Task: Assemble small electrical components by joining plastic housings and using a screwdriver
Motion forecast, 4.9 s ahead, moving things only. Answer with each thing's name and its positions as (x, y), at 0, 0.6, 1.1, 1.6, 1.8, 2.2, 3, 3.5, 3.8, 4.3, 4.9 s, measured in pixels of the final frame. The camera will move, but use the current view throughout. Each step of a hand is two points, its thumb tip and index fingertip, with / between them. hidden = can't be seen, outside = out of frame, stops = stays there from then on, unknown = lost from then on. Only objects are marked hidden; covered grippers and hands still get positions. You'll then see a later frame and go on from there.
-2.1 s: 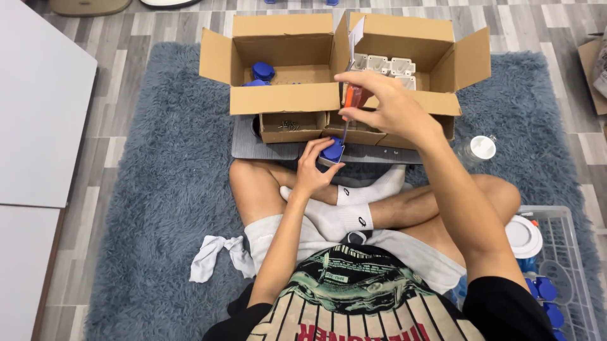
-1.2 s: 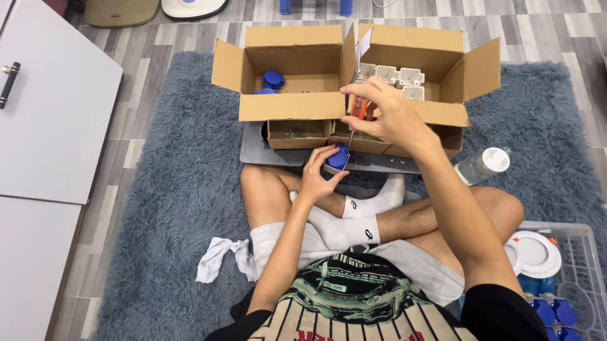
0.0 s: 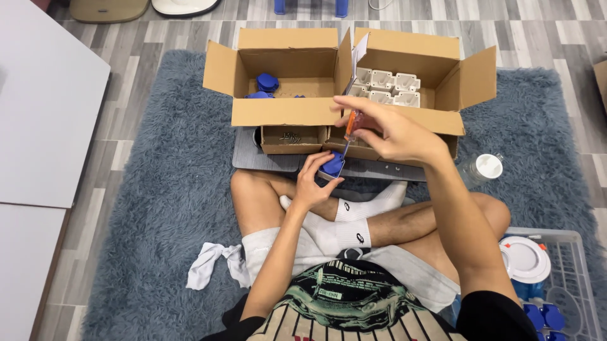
orange-handled screwdriver: (350, 131) (349, 129) (349, 126) (351, 126) (352, 128) (352, 131) (354, 133) (362, 132) (344, 123) (328, 131) (374, 140)
left hand: (343, 179)/(334, 155) (344, 179)/(334, 156) (343, 179)/(334, 156) (342, 178)/(334, 156) (343, 179)/(334, 155) (342, 179)/(333, 156) (342, 180)/(333, 157) (344, 180)/(333, 156) (338, 182)/(333, 158) (331, 184)/(328, 159) (330, 173)/(313, 158)
right hand: (360, 134)/(338, 100) (340, 133)/(332, 96) (335, 126)/(335, 98) (345, 134)/(334, 102) (338, 124)/(340, 99) (352, 139)/(341, 109) (349, 142)/(343, 108) (353, 136)/(359, 107) (347, 125)/(357, 107) (329, 135)/(336, 122) (390, 139)/(407, 127)

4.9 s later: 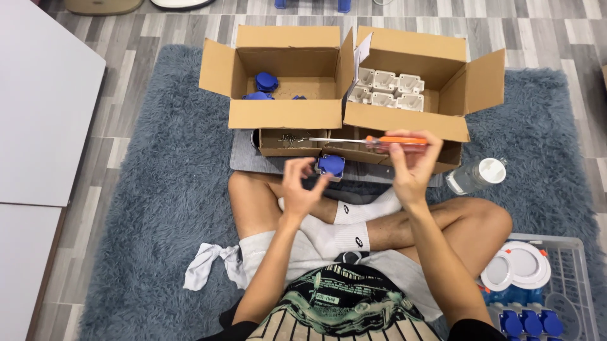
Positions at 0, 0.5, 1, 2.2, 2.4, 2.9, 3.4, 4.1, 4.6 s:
orange-handled screwdriver: (377, 143) (383, 166) (392, 176) (397, 178) (400, 172) (393, 137) (371, 131) (359, 133) (361, 135)
left hand: (331, 174)/(314, 158) (306, 171)/(309, 162) (316, 185)/(313, 180) (322, 185)/(319, 187) (328, 188)/(326, 187) (344, 187)/(332, 160) (344, 181)/(333, 163) stops
right hand: (394, 143)/(413, 131) (406, 166)/(424, 155) (412, 177)/(432, 162) (415, 180)/(437, 160) (416, 171)/(450, 137) (401, 138)/(423, 108) (378, 133)/(383, 102) (356, 137)/(351, 101) (346, 133)/(347, 107)

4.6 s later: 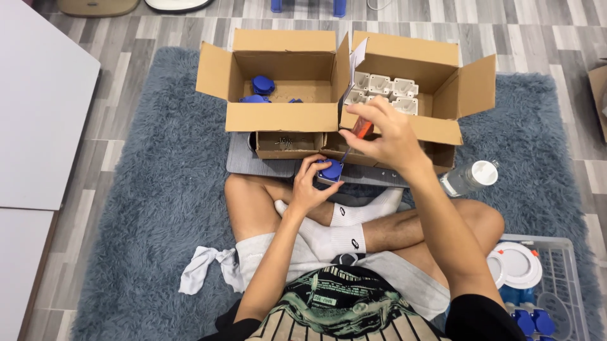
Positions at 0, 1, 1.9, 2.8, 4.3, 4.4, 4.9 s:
right hand: (344, 131)/(345, 105) (342, 135)/(337, 102) (358, 144)/(340, 107) (346, 144)/(340, 118) (345, 139)/(343, 110) (341, 134)/(345, 105) (353, 144)/(343, 112)

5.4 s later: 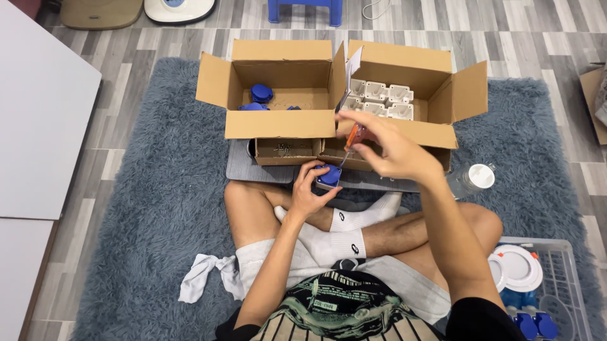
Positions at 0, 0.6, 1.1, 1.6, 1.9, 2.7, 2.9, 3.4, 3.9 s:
orange-handled screwdriver: (351, 141) (351, 140) (355, 138) (339, 142) (330, 147) (339, 149) (357, 148) (370, 150) (376, 150)
left hand: (339, 187)/(329, 169) (339, 188)/(329, 169) (339, 187)/(328, 168) (340, 188)/(328, 170) (334, 189)/(327, 173) (335, 188)/(319, 168) (306, 165)/(297, 152) (300, 152)/(304, 144) (301, 148)/(297, 145)
right hand: (355, 148)/(337, 113) (340, 142)/(338, 111) (342, 141)/(350, 108) (342, 142)/(359, 121) (330, 151)/(340, 136) (343, 152)/(353, 133) (365, 149)/(384, 133) (384, 151)/(408, 138) (391, 151)/(415, 138)

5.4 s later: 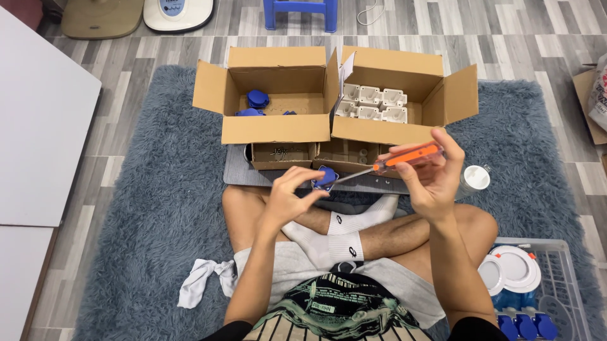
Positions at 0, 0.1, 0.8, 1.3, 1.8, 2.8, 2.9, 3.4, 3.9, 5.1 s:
orange-handled screwdriver: (389, 163) (389, 161) (376, 153) (365, 142) (348, 133) (340, 144) (339, 145) (339, 149) (339, 154) (339, 160)
white socket housing with blue cap: (324, 179) (325, 181) (324, 187) (326, 182) (325, 183) (322, 188) (322, 187) (322, 190) (323, 192) (320, 196)
left hand: (328, 190)/(325, 174) (332, 200)/(329, 173) (332, 200)/(329, 177) (333, 193)/(330, 173) (335, 193)/(330, 175) (333, 197)/(328, 178) (333, 197)/(328, 178) (331, 200)/(327, 181) (329, 204)/(327, 185) (331, 207)/(326, 188)
right hand: (399, 164)/(436, 128) (394, 163)/(425, 129) (383, 152)/(406, 121) (369, 145)/(385, 116) (349, 143)/(350, 111) (330, 149)/(327, 121) (326, 150)/(329, 119) (333, 157)/(331, 129) (349, 165)/(343, 127) (326, 163)/(331, 138)

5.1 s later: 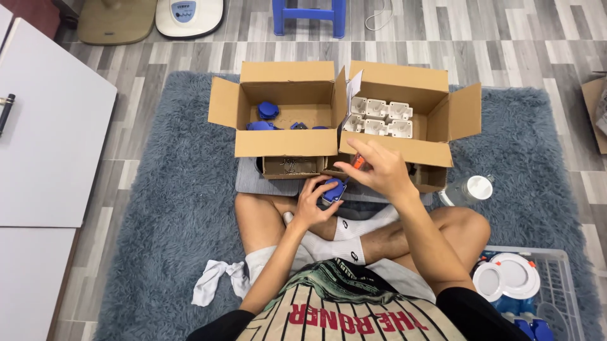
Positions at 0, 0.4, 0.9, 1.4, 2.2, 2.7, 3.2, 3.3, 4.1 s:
orange-handled screwdriver: (356, 166) (355, 163) (357, 160) (355, 158) (376, 152) (348, 235) (343, 226) stops
right hand: (340, 164)/(347, 139) (352, 169)/(347, 145) (363, 169)/(351, 142) (346, 162)/(344, 136) (366, 152)/(380, 134) (347, 257)/(335, 245) (326, 271)/(319, 261) (323, 282)/(313, 275) (332, 315)/(287, 297)

